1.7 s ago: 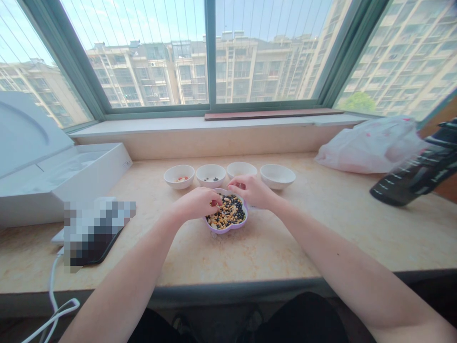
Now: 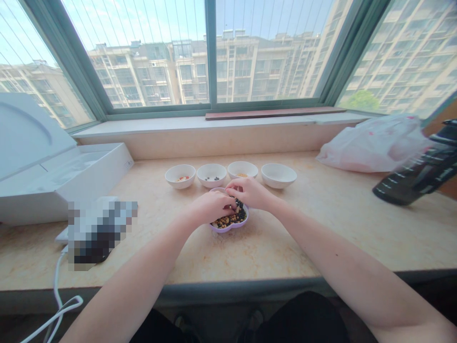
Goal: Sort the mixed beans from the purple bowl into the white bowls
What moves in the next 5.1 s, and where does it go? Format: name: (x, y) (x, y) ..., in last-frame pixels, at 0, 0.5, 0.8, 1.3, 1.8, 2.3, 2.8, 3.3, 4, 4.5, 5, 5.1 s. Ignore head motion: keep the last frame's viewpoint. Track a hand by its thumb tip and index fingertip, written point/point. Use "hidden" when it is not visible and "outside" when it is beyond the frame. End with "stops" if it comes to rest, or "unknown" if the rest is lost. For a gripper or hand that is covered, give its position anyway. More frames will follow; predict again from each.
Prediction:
small black bean: hidden (217, 174) (203, 163) (199, 162) hidden hidden hidden hidden hidden hidden hidden hidden
small yellow bean: hidden hidden hidden hidden hidden hidden hidden hidden hidden (225, 203) (243, 165) (248, 160)
left hand: (232, 211)/(230, 215) (219, 175)/(223, 180) (204, 163)/(206, 170) (200, 157)/(202, 170) (228, 193)/(226, 194) (223, 186)/(223, 186) (213, 176)/(213, 175) (208, 180)/(213, 177) (218, 184)/(220, 184) (216, 184)/(218, 183) (215, 186)/(218, 187) (215, 186)/(218, 188)
right hand: (228, 192)/(228, 198) (230, 189)/(230, 195) (231, 189)/(229, 194) (230, 189)/(229, 194) (230, 190)/(229, 195) (230, 190)/(228, 194) (228, 191)/(227, 195) (229, 209)/(226, 211) (228, 210)/(226, 215) (226, 203)/(226, 205) (239, 163)/(239, 174) (244, 159)/(246, 169)

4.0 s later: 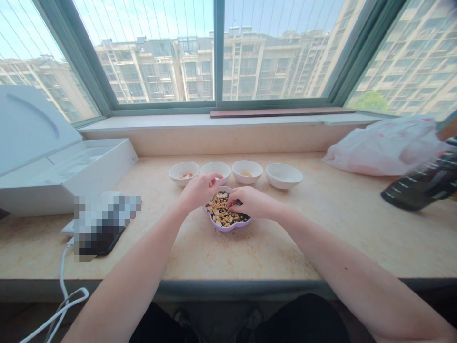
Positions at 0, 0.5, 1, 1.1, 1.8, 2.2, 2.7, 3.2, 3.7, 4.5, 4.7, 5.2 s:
small yellow bean: hidden (229, 202) (249, 164) (254, 159) (244, 169) (234, 183) (253, 168) hidden hidden hidden hidden hidden
small yellow bean: hidden hidden hidden hidden hidden hidden hidden hidden hidden (217, 171) (209, 161) (194, 154)
left hand: (222, 183)/(224, 182) (220, 183)/(222, 182) (219, 184)/(222, 186) (219, 185)/(222, 187) (220, 190)/(222, 194) (221, 193)/(223, 197) (223, 201)/(218, 209) (223, 206)/(224, 211) (224, 207)/(223, 214) (220, 171)/(218, 183) (214, 160)/(211, 175) (197, 150)/(200, 160)
right hand: (231, 209)/(230, 213) (230, 202)/(230, 204) (246, 162)/(245, 173) (250, 158)/(252, 168) (242, 168)/(243, 173) (234, 183)/(237, 183) (254, 168)/(251, 171) (249, 172)/(247, 172) (245, 175)/(242, 176) (241, 177)/(239, 179) (238, 181)/(236, 182) (238, 189)/(235, 192)

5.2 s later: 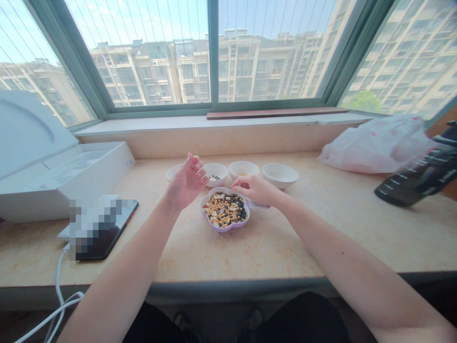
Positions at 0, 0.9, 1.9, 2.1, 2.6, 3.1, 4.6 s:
small yellow bean: (191, 156) (223, 183) (238, 174) (249, 169) hidden hidden hidden
left hand: (194, 152)/(196, 162) (222, 183)/(220, 186) (223, 187)/(225, 186) (218, 195)/(219, 199) (215, 204)/(219, 210) (218, 207)/(220, 212) (210, 164)/(208, 167)
right hand: (236, 189)/(233, 193) (235, 188)/(233, 191) (237, 176)/(236, 180) (249, 171)/(248, 171) (249, 172)/(247, 168) (242, 175)/(240, 176) (237, 178)/(236, 180)

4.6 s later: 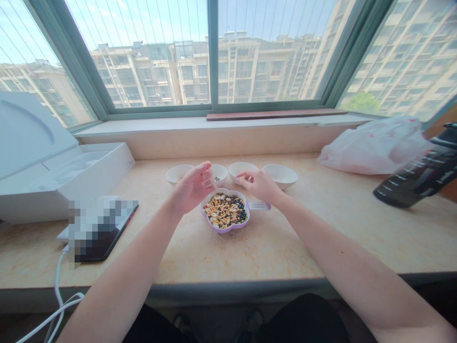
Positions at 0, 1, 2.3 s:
small yellow bean: (209, 165) (231, 186) (248, 170)
left hand: (210, 165)/(208, 169) (229, 188)/(230, 191) (224, 212)/(227, 213)
right hand: (237, 179)/(236, 181) (230, 184)/(234, 198) (249, 171)/(246, 169)

